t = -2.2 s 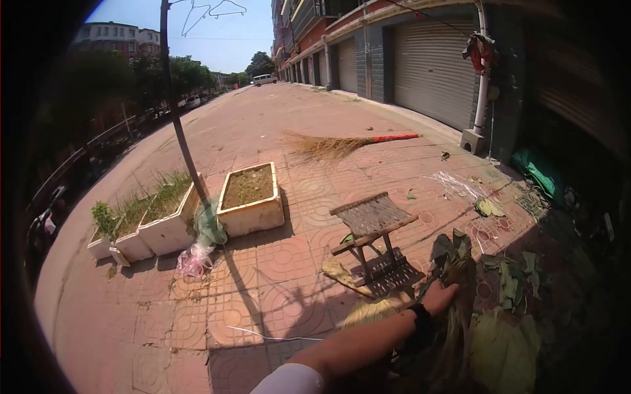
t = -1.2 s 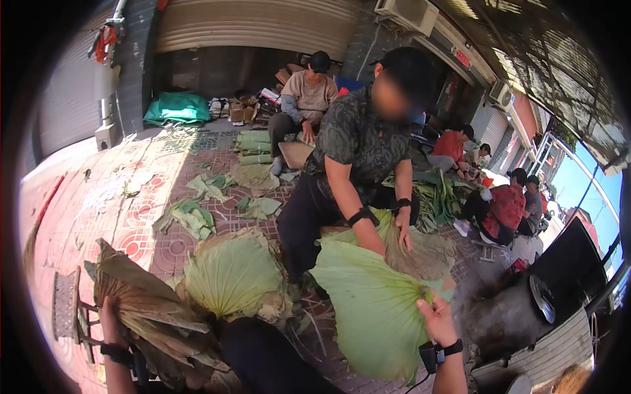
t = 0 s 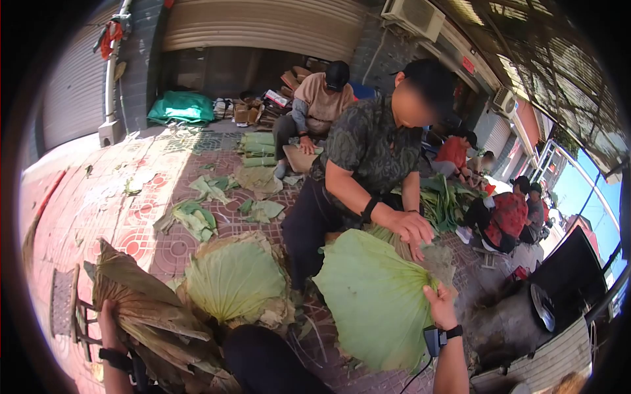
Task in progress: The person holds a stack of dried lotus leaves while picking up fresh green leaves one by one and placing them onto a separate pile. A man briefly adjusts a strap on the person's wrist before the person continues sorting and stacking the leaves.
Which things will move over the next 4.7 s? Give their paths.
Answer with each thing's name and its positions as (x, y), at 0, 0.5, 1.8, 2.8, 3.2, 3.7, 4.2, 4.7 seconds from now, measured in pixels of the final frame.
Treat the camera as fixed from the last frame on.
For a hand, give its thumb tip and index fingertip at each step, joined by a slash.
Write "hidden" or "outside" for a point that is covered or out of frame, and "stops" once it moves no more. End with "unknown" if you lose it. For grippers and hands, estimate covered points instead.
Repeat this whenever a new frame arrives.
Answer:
bundle of dried brown lotus leaves: (153, 310) (146, 316) (141, 309) (161, 307) (152, 308) (135, 312) (124, 311) (134, 310)
large pale green lotus leaf: (375, 298) (364, 289) (355, 276) stops
dark green lotus leaf piece: hidden hidden (177, 260) (383, 273) (391, 258) (391, 258) hidden hidden
green lotus leaf with pale underside: (235, 278) (235, 278) (235, 278) (235, 278) (235, 278) (235, 278) (231, 275) (263, 242)
left hand: (108, 299)/(116, 302) (111, 301)/(118, 303) (119, 303)/(122, 299) (122, 299)/(124, 297) (123, 299)/(124, 299) (114, 300)/(117, 300) (104, 306)/(106, 304) (110, 300)/(112, 300)
right hand: (425, 288)/(423, 281) (424, 272)/(432, 262) (215, 224)/(206, 227) (415, 264)/(409, 261) (366, 260)/(359, 257) (198, 289)/(195, 260) (216, 313)/(211, 290) (278, 252)/(274, 245)

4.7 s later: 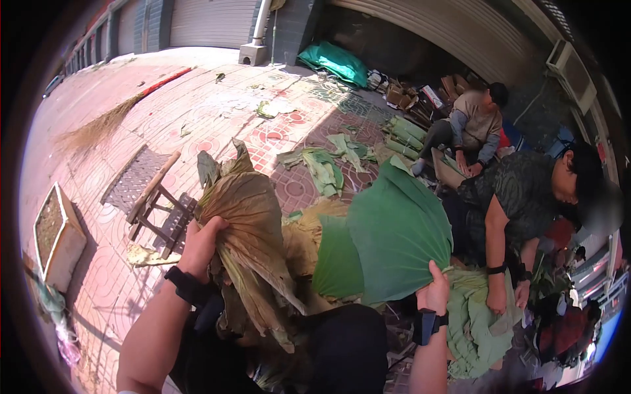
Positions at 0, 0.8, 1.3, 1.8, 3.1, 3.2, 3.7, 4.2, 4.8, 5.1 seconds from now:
bundle of dried brown lotus leaves: (250, 244) (259, 250) (255, 245) (254, 245) (266, 249) (263, 248) (256, 249) (263, 247) (252, 240) (250, 246)
green lotus leaf with pale underside: (399, 234) (406, 315) (401, 320) (407, 325) (464, 319) (464, 317) (498, 317) (476, 331) stops
left hand: (224, 219)/(222, 219) (222, 218)/(221, 214) (218, 214)/(220, 216) (220, 217)/(220, 209) (231, 224)/(229, 226) (234, 226)/(231, 225) (235, 226)/(233, 222) (256, 231)/(253, 223) (253, 232)/(250, 210) (247, 234)/(249, 222)
right hand: (433, 261)/(430, 251) (456, 355)/(455, 347) (453, 357)/(450, 350) (460, 359)/(456, 353) (521, 339)/(516, 329) (518, 333)/(512, 323) (528, 316)/(547, 314) (255, 282)/(284, 226) (275, 237)/(271, 223) (273, 243)/(272, 227)

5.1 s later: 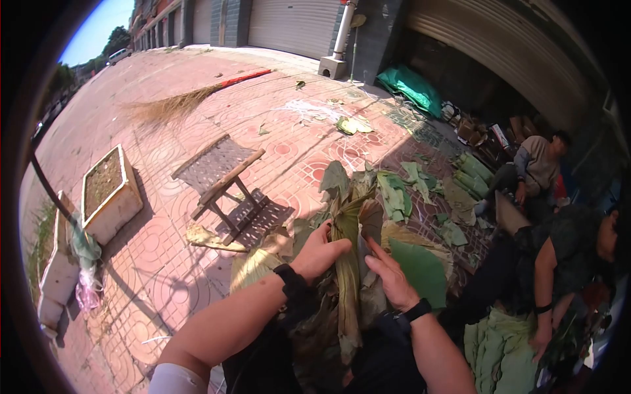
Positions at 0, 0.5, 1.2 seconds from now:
bundle of dried brown lotus leaves: (347, 254) (359, 261) (355, 259)
gray-green ragged lotus leaf: (372, 261) (384, 256) (493, 316)
left hand: (351, 243)/(350, 232) (367, 247)/(363, 232) (343, 239)/(339, 234)
right hand: (372, 255)/(367, 241) (388, 252)/(379, 252) (518, 335)/(518, 321)

